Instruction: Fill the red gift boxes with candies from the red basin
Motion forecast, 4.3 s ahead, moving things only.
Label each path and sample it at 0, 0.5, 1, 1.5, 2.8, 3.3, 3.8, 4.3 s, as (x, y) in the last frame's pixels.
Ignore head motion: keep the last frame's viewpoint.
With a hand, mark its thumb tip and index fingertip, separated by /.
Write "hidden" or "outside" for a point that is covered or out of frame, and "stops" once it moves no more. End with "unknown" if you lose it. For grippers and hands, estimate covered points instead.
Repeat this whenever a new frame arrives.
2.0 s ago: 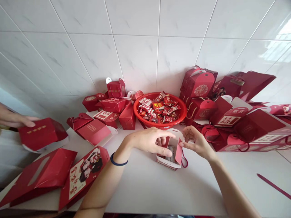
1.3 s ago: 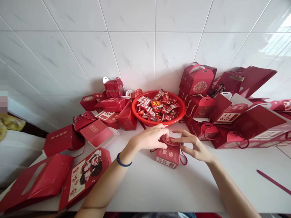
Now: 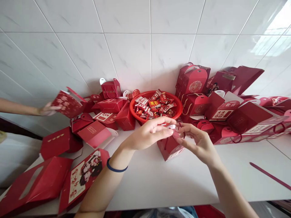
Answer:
red gift box with cord handles: (171, 144) (195, 142) (228, 118) (226, 118) (218, 116) stops
red gift box with rounded flaps: (95, 135) (95, 135) (95, 135) (95, 135) (95, 135) (95, 135) (105, 135) (160, 148)
left hand: (174, 131)/(178, 125) (185, 146)/(189, 131) (182, 141)/(185, 135) (181, 146)/(186, 139) (105, 150)/(105, 145) (116, 148)/(113, 138) (102, 143)/(98, 135) (135, 139)/(139, 140)
right hand: (176, 139)/(178, 135) (212, 128)/(212, 128) (244, 103)/(246, 108) (239, 105)/(244, 108) (172, 139)/(171, 130) (173, 138)/(170, 133) (173, 138)/(170, 134) (175, 140)/(170, 128)

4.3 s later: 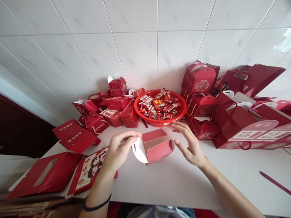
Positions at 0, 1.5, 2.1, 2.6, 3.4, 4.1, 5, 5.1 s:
red gift box with rounded flaps: (156, 146) (164, 144) (162, 141) stops
left hand: (135, 136)/(139, 137) (155, 147)/(155, 137) (152, 112)/(156, 110) (150, 108)/(157, 105) (152, 107)/(158, 105) (153, 105)/(158, 105) (162, 111)/(169, 109) (163, 109)/(170, 108)
right hand: (175, 140)/(171, 127) (175, 151)/(169, 128) (175, 107)/(172, 105) (167, 107)/(167, 107) (167, 101)/(168, 103) (171, 116)/(171, 113) (186, 90)/(180, 96) (188, 91)/(182, 94)

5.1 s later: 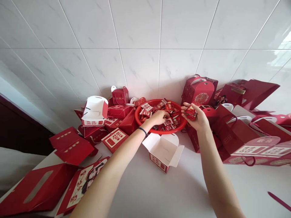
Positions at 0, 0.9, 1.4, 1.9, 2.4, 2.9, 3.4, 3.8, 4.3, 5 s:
red gift box with rounded flaps: (163, 153) (163, 153) (163, 153) (163, 153) (163, 153) (165, 154) (164, 154) (167, 155) (174, 161) (172, 162)
handful of red and white wrapped candies: (191, 113) (187, 112) (191, 112) (192, 112) (182, 118) (168, 132) (164, 157) (166, 158) (170, 161) hidden
left hand: (164, 119)/(171, 119) (175, 106)/(179, 108) (166, 120)/(170, 120) (170, 112)/(170, 115) (163, 136)/(167, 131) (155, 149)/(158, 140) (154, 151)/(157, 141) (155, 154)/(159, 144) (169, 166)/(173, 150) (170, 158)/(173, 146)
right hand: (189, 103)/(183, 106) (183, 107)/(187, 107) (189, 105)/(189, 104) (191, 104)/(188, 102) (176, 114)/(175, 111) (159, 137)/(161, 137) (161, 129)/(160, 133) (180, 143)/(179, 137) (181, 156)/(185, 141) (183, 158)/(177, 156)

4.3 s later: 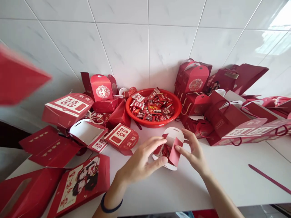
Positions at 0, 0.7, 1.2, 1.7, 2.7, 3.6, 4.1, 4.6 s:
red gift box with rounded flaps: (170, 150) (168, 151) (170, 148) (181, 151) (194, 165) (215, 162) (230, 153) (208, 122)
small dark red gift box with cord: (197, 127) (197, 127) (197, 127) (197, 127) (200, 128) (203, 130) (202, 132) (197, 135)
left hand: (165, 157)/(169, 141) (166, 148)/(169, 136) (171, 146)/(166, 141) (174, 149)/(177, 142) (201, 140)/(186, 117) (205, 141)/(194, 119) (195, 141)/(187, 118) (199, 144)/(190, 119)
right hand: (177, 145)/(181, 130) (179, 147)/(173, 145) (178, 157)/(184, 143) (178, 159)/(182, 141) (196, 175)/(196, 155) (219, 168)/(222, 150) (237, 161)/(245, 141) (201, 120)/(214, 109)

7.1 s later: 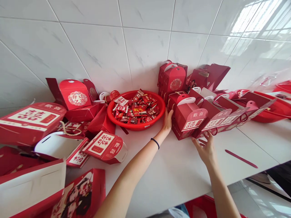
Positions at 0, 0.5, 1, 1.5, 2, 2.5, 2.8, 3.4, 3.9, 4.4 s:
red gift box with rounded flaps: (105, 147) (105, 147) (105, 147) (105, 147) (105, 147) (105, 147) (105, 147) (105, 147) (137, 142) (152, 147)
right hand: (192, 137)/(204, 130) (189, 136)/(204, 128) (189, 136)/(196, 128) (188, 131)/(198, 124) (189, 136)/(197, 130) (187, 137)/(192, 132) (185, 138)/(189, 132) (143, 157)/(138, 158) (144, 133)/(139, 131) (152, 139)/(150, 128)

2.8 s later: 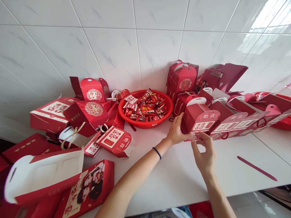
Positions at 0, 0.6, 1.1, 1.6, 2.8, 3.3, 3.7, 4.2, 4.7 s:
red gift box with rounded flaps: (115, 142) (115, 142) (144, 138) (159, 145) stops
handful of red and yellow wrapped candies: hidden hidden hidden hidden (150, 107) (164, 101) (164, 102) stops
left hand: (195, 135)/(184, 112) (151, 130)/(155, 129) (136, 138)/(142, 135) (142, 145)/(145, 131) (139, 124)/(142, 120) (139, 113)/(144, 110) (145, 108)/(145, 110) (149, 106)/(152, 101) (150, 116)/(152, 114)
right hand: (192, 139)/(197, 133) (150, 154)/(145, 154) (151, 130)/(147, 128) (160, 136)/(158, 126) (146, 111)/(150, 107) (159, 96)/(160, 96) (158, 96)/(159, 96) (160, 96)/(160, 96) (162, 96)/(163, 95)

